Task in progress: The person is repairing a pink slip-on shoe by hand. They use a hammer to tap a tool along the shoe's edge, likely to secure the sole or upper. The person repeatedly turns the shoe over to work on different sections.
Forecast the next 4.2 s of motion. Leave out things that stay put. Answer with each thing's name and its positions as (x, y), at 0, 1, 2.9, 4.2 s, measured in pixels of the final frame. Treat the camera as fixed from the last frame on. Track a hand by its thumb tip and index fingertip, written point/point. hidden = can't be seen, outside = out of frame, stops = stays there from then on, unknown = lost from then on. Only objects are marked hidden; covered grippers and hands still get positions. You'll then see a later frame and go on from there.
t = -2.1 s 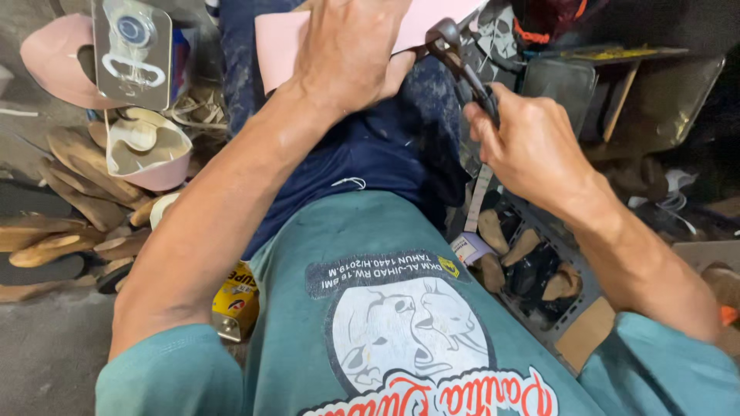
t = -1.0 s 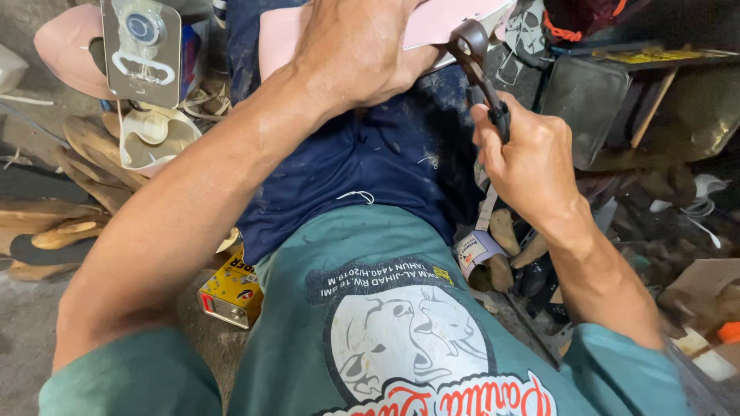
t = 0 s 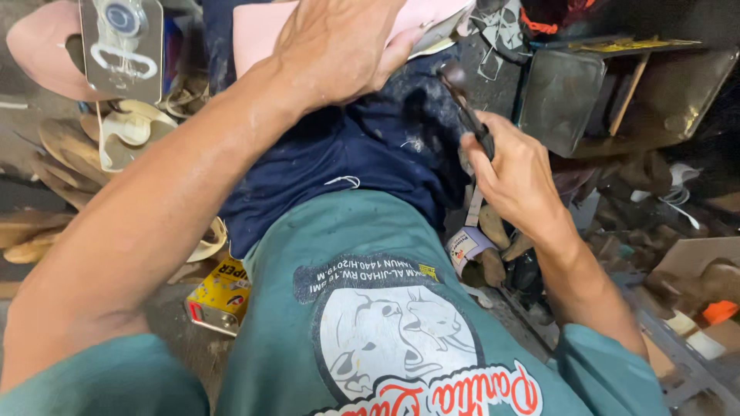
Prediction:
pink slip-on shoe upper: (353, 29) (354, 25) (374, 39) (388, 97)
black-handled metal pincers: (466, 110) (484, 68) (481, 57) (525, 69)
wooden shoe last with insole: hidden hidden (358, 77) (361, 112)
left hand: (413, 46)/(394, 16) (425, 38)/(409, 18) (418, 32)/(385, 7) (327, 187)/(302, 156)
right hand: (475, 143)/(470, 132) (485, 106)/(484, 117) (475, 95)/(517, 51) (487, 86)/(489, 81)

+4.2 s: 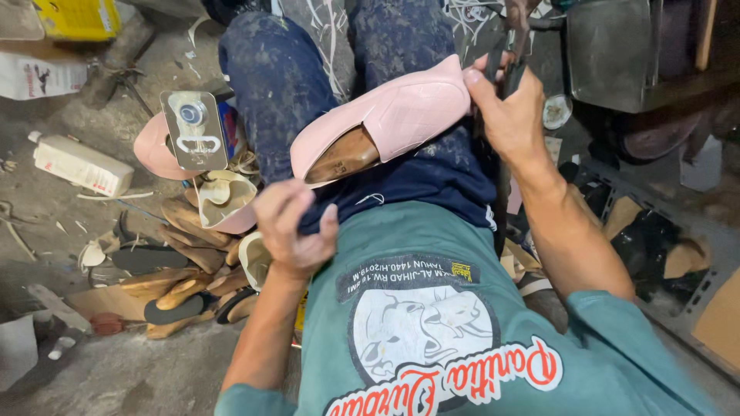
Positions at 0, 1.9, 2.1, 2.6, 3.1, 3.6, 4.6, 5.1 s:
pink slip-on shoe upper: (387, 119) (363, 119) (359, 117) (364, 120) (365, 122) (367, 132) (300, 89) (335, 107)
black-handled metal pincers: (512, 52) (451, 204) (451, 204) (451, 204) (449, 192) (466, 195) (475, 166) (474, 163)
wooden shoe last with insole: (368, 139) (351, 94) (349, 92) (355, 97) (361, 103) (365, 113) (324, 116) (353, 137)
left hand: (341, 210)/(310, 190) (302, 94)/(373, 68) (300, 93)/(373, 66) (299, 94)/(376, 65) (297, 94)/(372, 57) (299, 99)/(383, 67) (277, 124)/(324, 81) (300, 136)/(350, 85)
right hand: (476, 80)/(479, 75) (456, 54)/(473, 4) (426, 65)/(456, 8) (430, 65)/(460, 9) (470, 195)/(487, 193) (497, 206)/(495, 196) (471, 181)/(462, 189) (470, 179)/(461, 187)

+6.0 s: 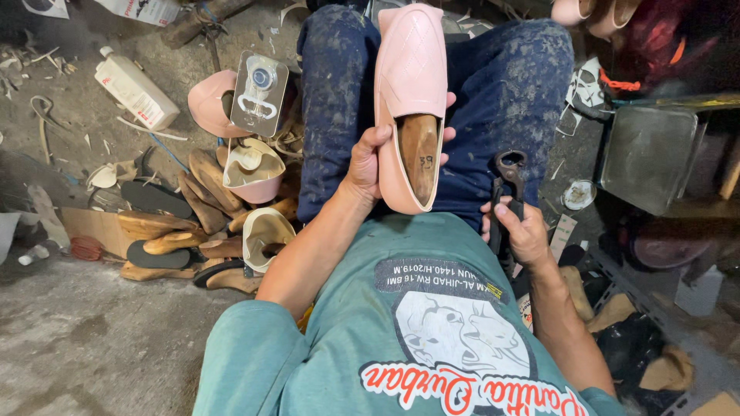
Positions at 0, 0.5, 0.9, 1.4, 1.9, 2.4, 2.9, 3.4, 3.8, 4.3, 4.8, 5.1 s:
pink slip-on shoe upper: (410, 104) (427, 103) (432, 67) (422, 81) (425, 81) (426, 84) (429, 85) outside (439, 73) (484, 94) (503, 99) (506, 100)
black-handled metal pincers: (506, 194) (506, 196) (507, 198) (507, 195) (508, 195) (506, 195) (506, 195) (507, 189) (506, 192) (513, 189) (531, 187) (533, 189)
wooden shoe last with insole: (416, 129) (442, 163) (421, 29) (423, 54) (425, 55) (427, 57) (433, 61) outside (425, 100) (477, 110) (486, 119) (487, 121)
left hand: (390, 131)/(434, 98) (353, 118)/(404, 96) (388, 51)/(464, 41) (368, 64)/(449, 60) (369, 63)/(452, 55) (370, 63)/(452, 56) (372, 53)/(456, 43) outside (392, 96)/(466, 100) (480, 136)/(473, 67) (489, 139)/(499, 84) (492, 138)/(503, 86)
right hand: (498, 212)/(485, 217) (498, 213)/(485, 218) (499, 215)/(487, 220) (499, 211)/(486, 218) (499, 212)/(486, 218) (498, 212)/(485, 220) (498, 212)/(485, 219) (503, 207)/(489, 211) (496, 222)/(501, 222) (506, 214)/(491, 195) (538, 207)/(491, 199) (535, 209)/(497, 199)

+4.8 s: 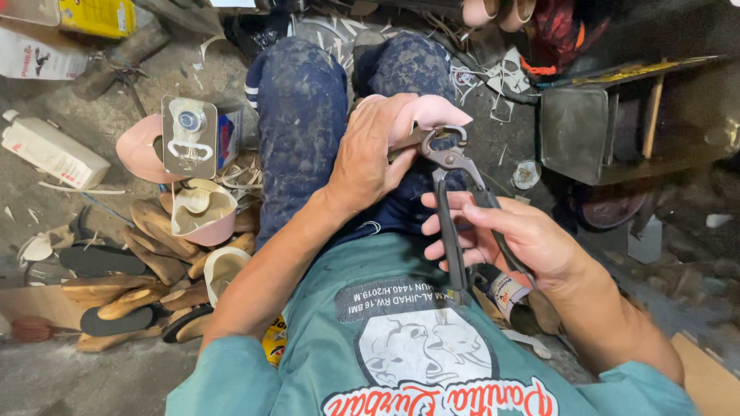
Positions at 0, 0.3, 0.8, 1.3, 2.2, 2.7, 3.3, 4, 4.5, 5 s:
pink slip-on shoe upper: (422, 116) (424, 117) (401, 78) (375, 128) (384, 135) (385, 134) (385, 131) (385, 131) (386, 127) (389, 126)
black-handled metal pincers: (462, 196) (464, 196) (447, 170) outside (414, 223) stops
wooden shoe last with insole: (410, 136) (412, 139) (393, 104) (376, 141) (382, 144) stops
left hand: (419, 153)/(414, 104) (421, 153)/(417, 106) (399, 123)/(377, 67) (369, 159)/(327, 109) (364, 145)/(358, 145) (363, 149)/(354, 156) (386, 153)/(351, 125) (373, 138)/(349, 119) (347, 115)/(346, 114) (340, 97)/(339, 110)
right hand: (470, 217)/(429, 214) (469, 218)/(436, 211) (446, 192)/(435, 173) outside (412, 146)/(417, 126) (414, 135)/(418, 127) (408, 118)/(432, 75) (398, 127)/(427, 80) stops

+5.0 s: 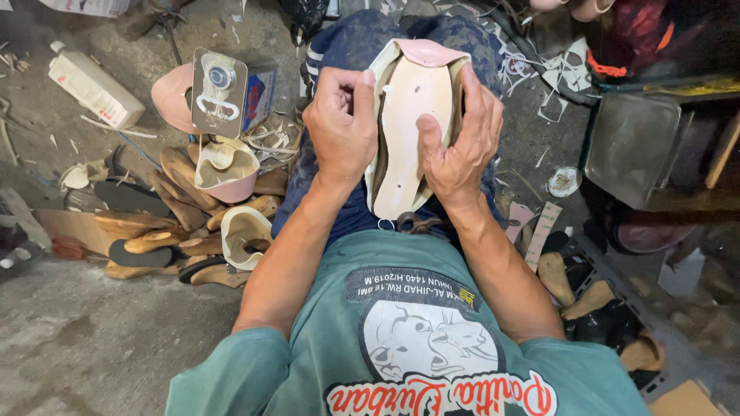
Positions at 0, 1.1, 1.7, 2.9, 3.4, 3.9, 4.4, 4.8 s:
pink slip-on shoe upper: (416, 121) (412, 104) (412, 116) (450, 116) (461, 117) (474, 118) (577, 97) (573, 73)
wooden shoe last with insole: (408, 136) (413, 129) (411, 133) outside outside outside hidden hidden
wooden shoe last with insole: hidden hidden hidden hidden hidden hidden (326, 106) (376, 100)
left hand: (369, 81)/(366, 95) (443, 108)/(426, 41) (439, 108)/(407, 26) outside unknown
right hand: (428, 125)/(471, 77) (427, 67)/(436, 55) (433, 35)/(449, 34) (481, 190)/(547, 182) (499, 183)/(544, 179) (508, 190)/(557, 184) (621, 227)/(659, 229) (637, 212)/(735, 209)

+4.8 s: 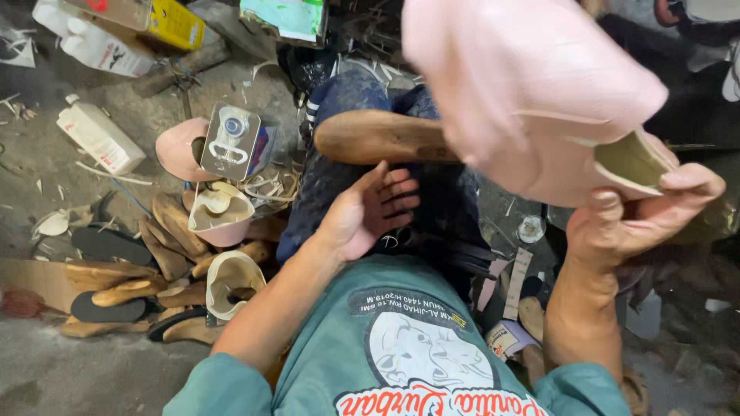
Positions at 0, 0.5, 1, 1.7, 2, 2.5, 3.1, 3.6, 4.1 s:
pink slip-on shoe upper: (543, 104) (381, 138) (380, 135) (381, 134) (381, 131) (378, 140) (384, 133) stops
wooden shoe last with insole: (387, 138) (420, 150) (420, 143) (430, 137) (430, 136) (415, 151) (425, 143) (430, 142) (438, 141)
left hand: (372, 166)/(398, 177) (299, 153)/(306, 154) (298, 139)/(300, 148) (309, 139)/(313, 143) (305, 131)/(304, 142) (290, 141)/(284, 148) (300, 137)/(297, 149) (303, 132)/(302, 145) (309, 131)/(306, 143)
right hand: (600, 197)/(661, 191) (444, 177)/(473, 113) (448, 162)/(457, 130) (453, 161)/(461, 127) (454, 161)/(463, 126) (475, 173)/(478, 111) (484, 149)/(471, 128) (456, 164)/(467, 132) (460, 162)/(470, 129)

